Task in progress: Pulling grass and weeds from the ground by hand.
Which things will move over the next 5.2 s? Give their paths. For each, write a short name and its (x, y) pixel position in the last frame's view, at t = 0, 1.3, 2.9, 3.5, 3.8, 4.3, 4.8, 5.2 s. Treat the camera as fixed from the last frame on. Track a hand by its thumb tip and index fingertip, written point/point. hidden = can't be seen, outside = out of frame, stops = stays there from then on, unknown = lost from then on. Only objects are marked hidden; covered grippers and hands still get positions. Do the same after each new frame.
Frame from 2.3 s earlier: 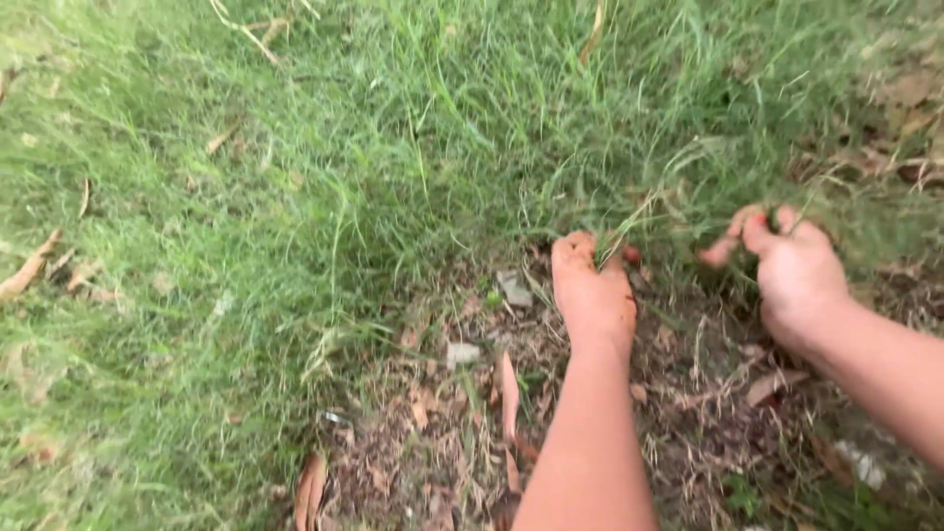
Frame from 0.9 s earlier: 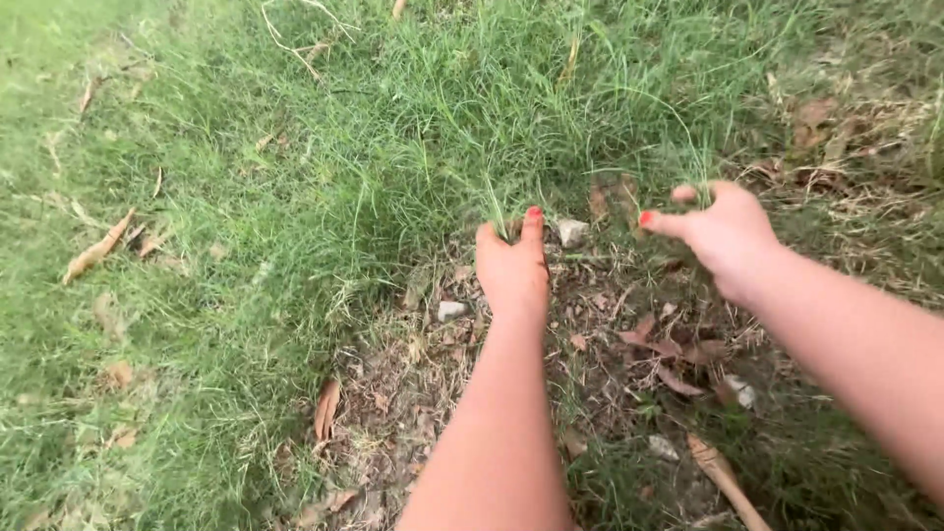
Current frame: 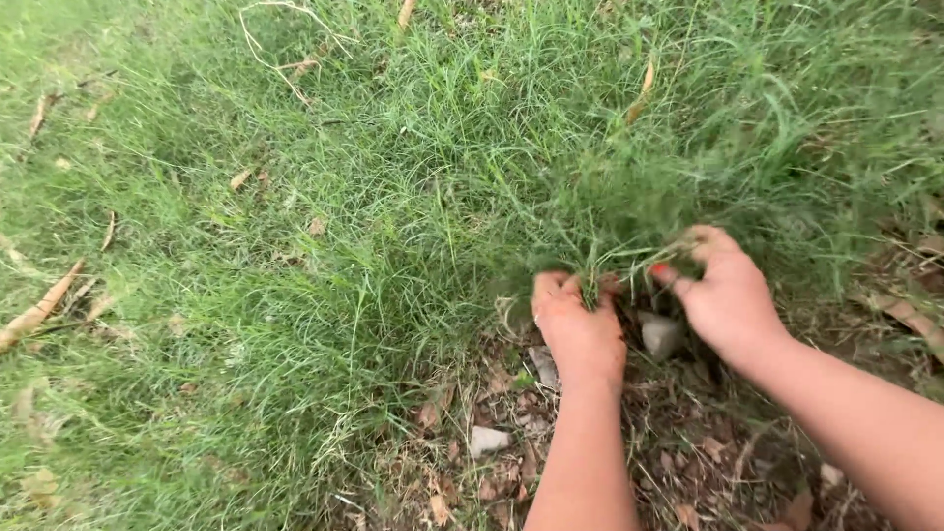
bunch of green grass with dry leaves: (627, 251) (605, 244) (617, 313) (771, 329) (783, 292) (803, 321) (736, 397) (726, 324)
left hand: (606, 289)/(586, 285) (554, 272)/(561, 264) (577, 294)/(582, 298) (742, 378)/(683, 257) (716, 317)/(697, 296) (731, 321)/(725, 308) (675, 376)/(685, 384) (681, 307)/(677, 306)
right hand: (653, 275)/(671, 247) (657, 251)/(635, 250) (602, 397)/(623, 405) (875, 425)/(882, 302) (853, 299)/(844, 276) (906, 332)/(887, 338) (748, 484)/(743, 477) (758, 353)/(756, 359)

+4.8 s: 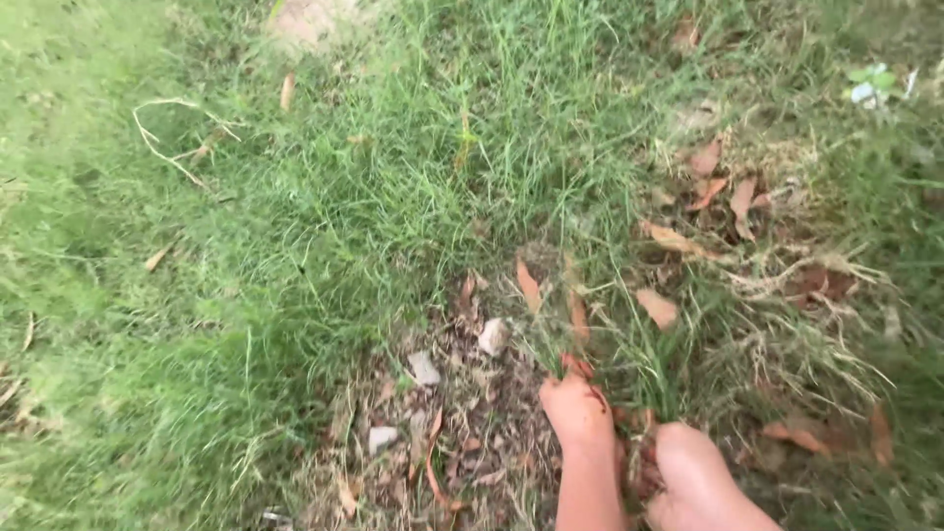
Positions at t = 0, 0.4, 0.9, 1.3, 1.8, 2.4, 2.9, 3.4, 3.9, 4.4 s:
bunch of green grass with dry leaves: (627, 376) (587, 316) (582, 220) (540, 224) (534, 198) (542, 192) (597, 230) (611, 288) (646, 283) (741, 256)
left hand: (574, 369)/(583, 374) (547, 309)/(546, 309) (489, 242)/(476, 251) (529, 230)/(448, 220) (497, 229)/(489, 208) (503, 209)/(496, 197) (579, 241)/(581, 240) (569, 257)/(572, 262) (650, 322)/(603, 237) (681, 296)/(676, 271)
right hand: (642, 454)/(637, 449) (609, 339)/(610, 344) (638, 227)/(671, 227) (552, 261)/(582, 200) (586, 181)/(604, 176) (583, 181)/(580, 192) (630, 230)/(627, 241) (648, 317)/(659, 344) (907, 336)/(891, 245) (804, 280)/(808, 240)

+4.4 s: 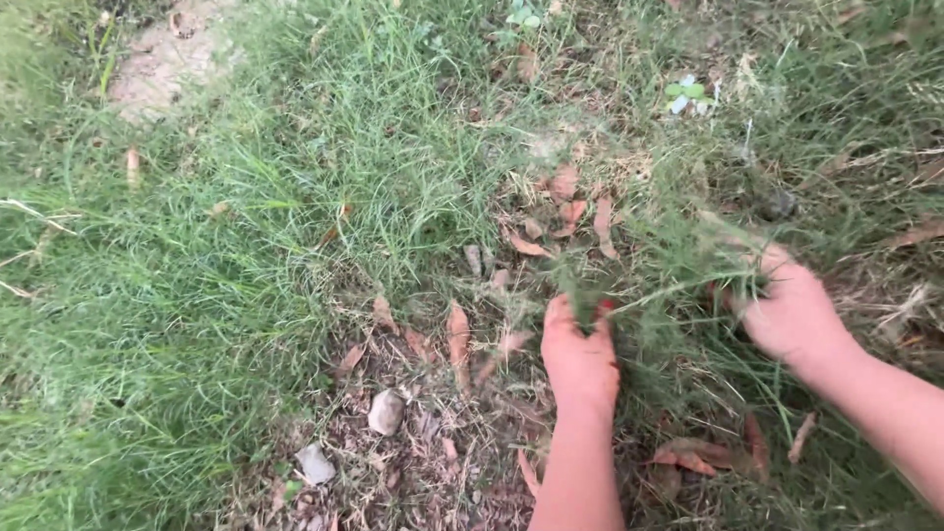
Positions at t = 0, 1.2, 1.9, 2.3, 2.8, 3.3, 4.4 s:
bunch of green grass with dry leaves: (656, 288) (589, 396) (643, 372) (647, 291) (651, 320) (648, 298) (433, 257)
left hand: (609, 324)/(601, 299) (577, 411)/(568, 386) (620, 425)/(579, 318) (606, 302)/(599, 295) (576, 301)/(587, 308) (617, 305)/(623, 312) (453, 295)/(406, 301)
right hand: (718, 296)/(716, 254) (600, 434)/(597, 416) (697, 434)/(654, 301) (662, 312)/(665, 296) (689, 280)/(677, 289) (659, 306)/(650, 309) (466, 293)/(514, 239)

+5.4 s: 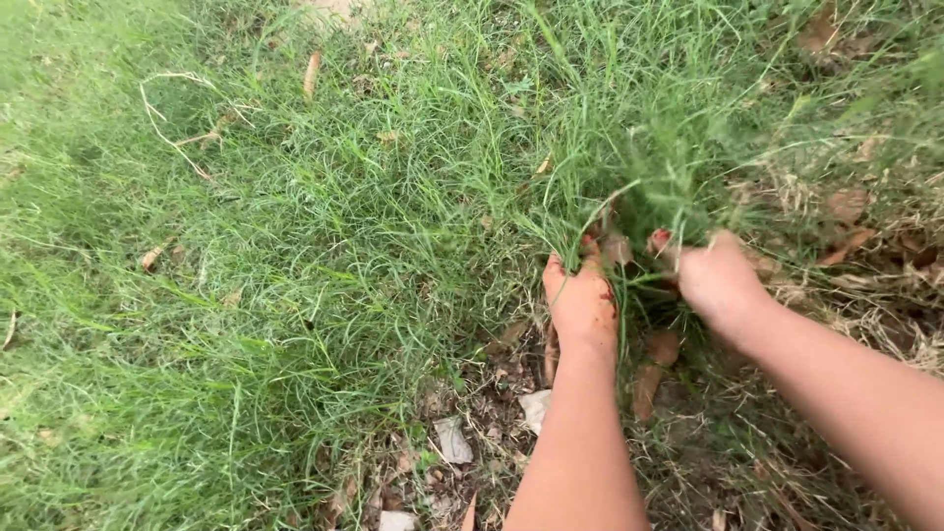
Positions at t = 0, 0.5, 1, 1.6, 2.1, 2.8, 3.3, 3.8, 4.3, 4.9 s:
bunch of green grass with dry leaves: (634, 221) (638, 220) (649, 221) (684, 277) (753, 298) (839, 325) (823, 252) (796, 236) (831, 266) (707, 334)
left hand: (588, 244)/(576, 236) (598, 245)/(587, 231) (613, 236)/(598, 263) (657, 320)/(637, 322) (613, 273)/(599, 294) (744, 399)/(688, 285) (692, 269)/(663, 271) (678, 272)/(658, 263) (689, 267)/(670, 255) (625, 266)/(635, 264)
right hand: (657, 241)/(665, 251) (661, 228)/(666, 234) (677, 236)/(682, 234) (713, 280)/(713, 297) (763, 301)/(779, 354) outside (910, 252)/(897, 260) (901, 185)/(879, 199) outside (714, 391)/(691, 397)

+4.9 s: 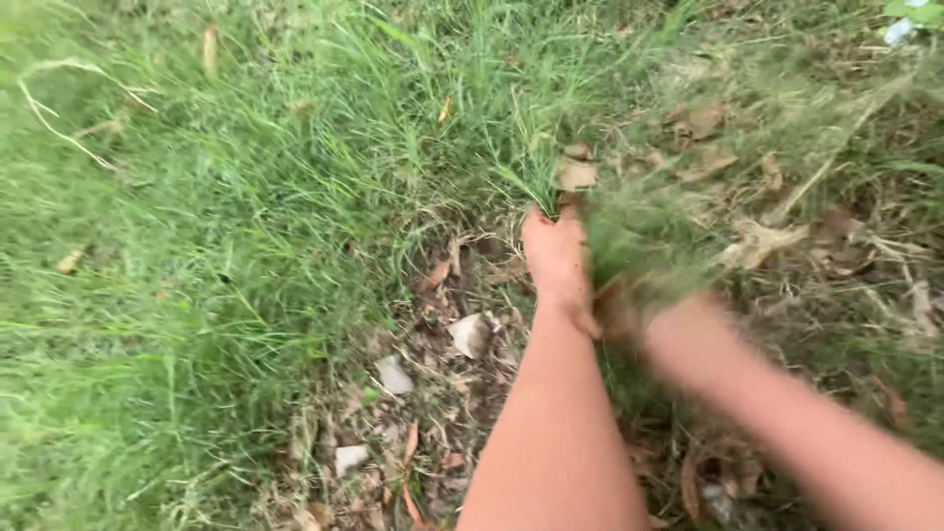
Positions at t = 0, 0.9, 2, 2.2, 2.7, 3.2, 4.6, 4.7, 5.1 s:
bunch of green grass with dry leaves: (619, 243) (491, 198) (542, 284) (530, 332) (479, 253) (461, 238) (478, 382) (455, 397) (369, 254)
left hand: (544, 198)/(554, 196) (474, 226)/(441, 240) (508, 310)/(513, 306) (496, 355)/(492, 357) (430, 305)/(420, 314) (424, 293)/(409, 290) (445, 386)/(462, 370) (395, 398)/(418, 368) (313, 322)/(244, 324)
right hand: (626, 287)/(611, 300) (533, 221)/(543, 160) (558, 314)/(552, 317) (548, 374)/(545, 384) (497, 236)/(563, 236) (480, 238)/(512, 225) (487, 406)/(475, 398) (454, 420)/(442, 417) (430, 249)/(478, 205)

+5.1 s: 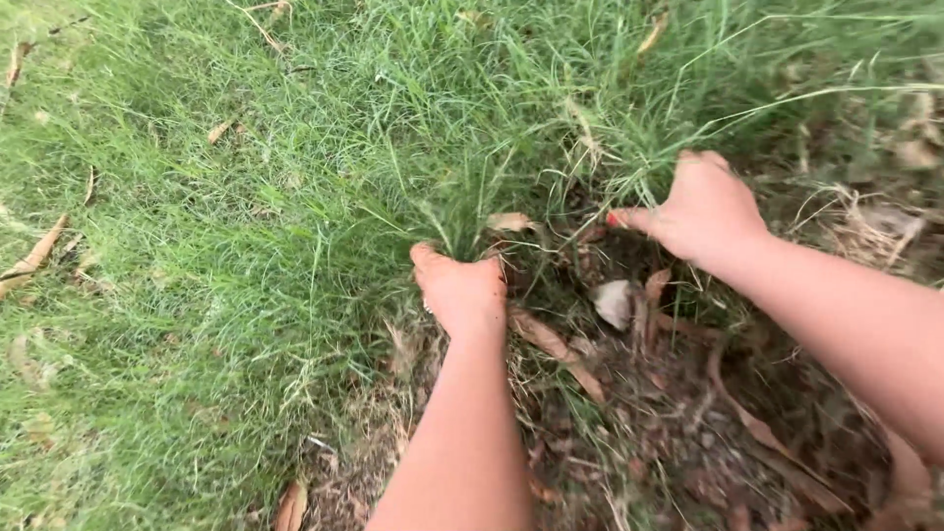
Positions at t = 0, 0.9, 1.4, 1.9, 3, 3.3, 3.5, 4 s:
bunch of green grass with dry leaves: (553, 214) (560, 203) (626, 301) (678, 151) (323, 153) (262, 235) (207, 288) (111, 476)
left hand: (483, 266)/(418, 250) (487, 260)/(488, 275) (592, 302)/(598, 309) (551, 156)/(531, 141) (142, 165)/(181, 168) (46, 277)/(91, 275) outside outside
right hand: (618, 223)/(678, 190) (602, 185)/(595, 187) (657, 305)/(653, 305) (853, 105)/(803, 133) (175, 149)/(163, 177) (65, 293)/(62, 326) outside outside

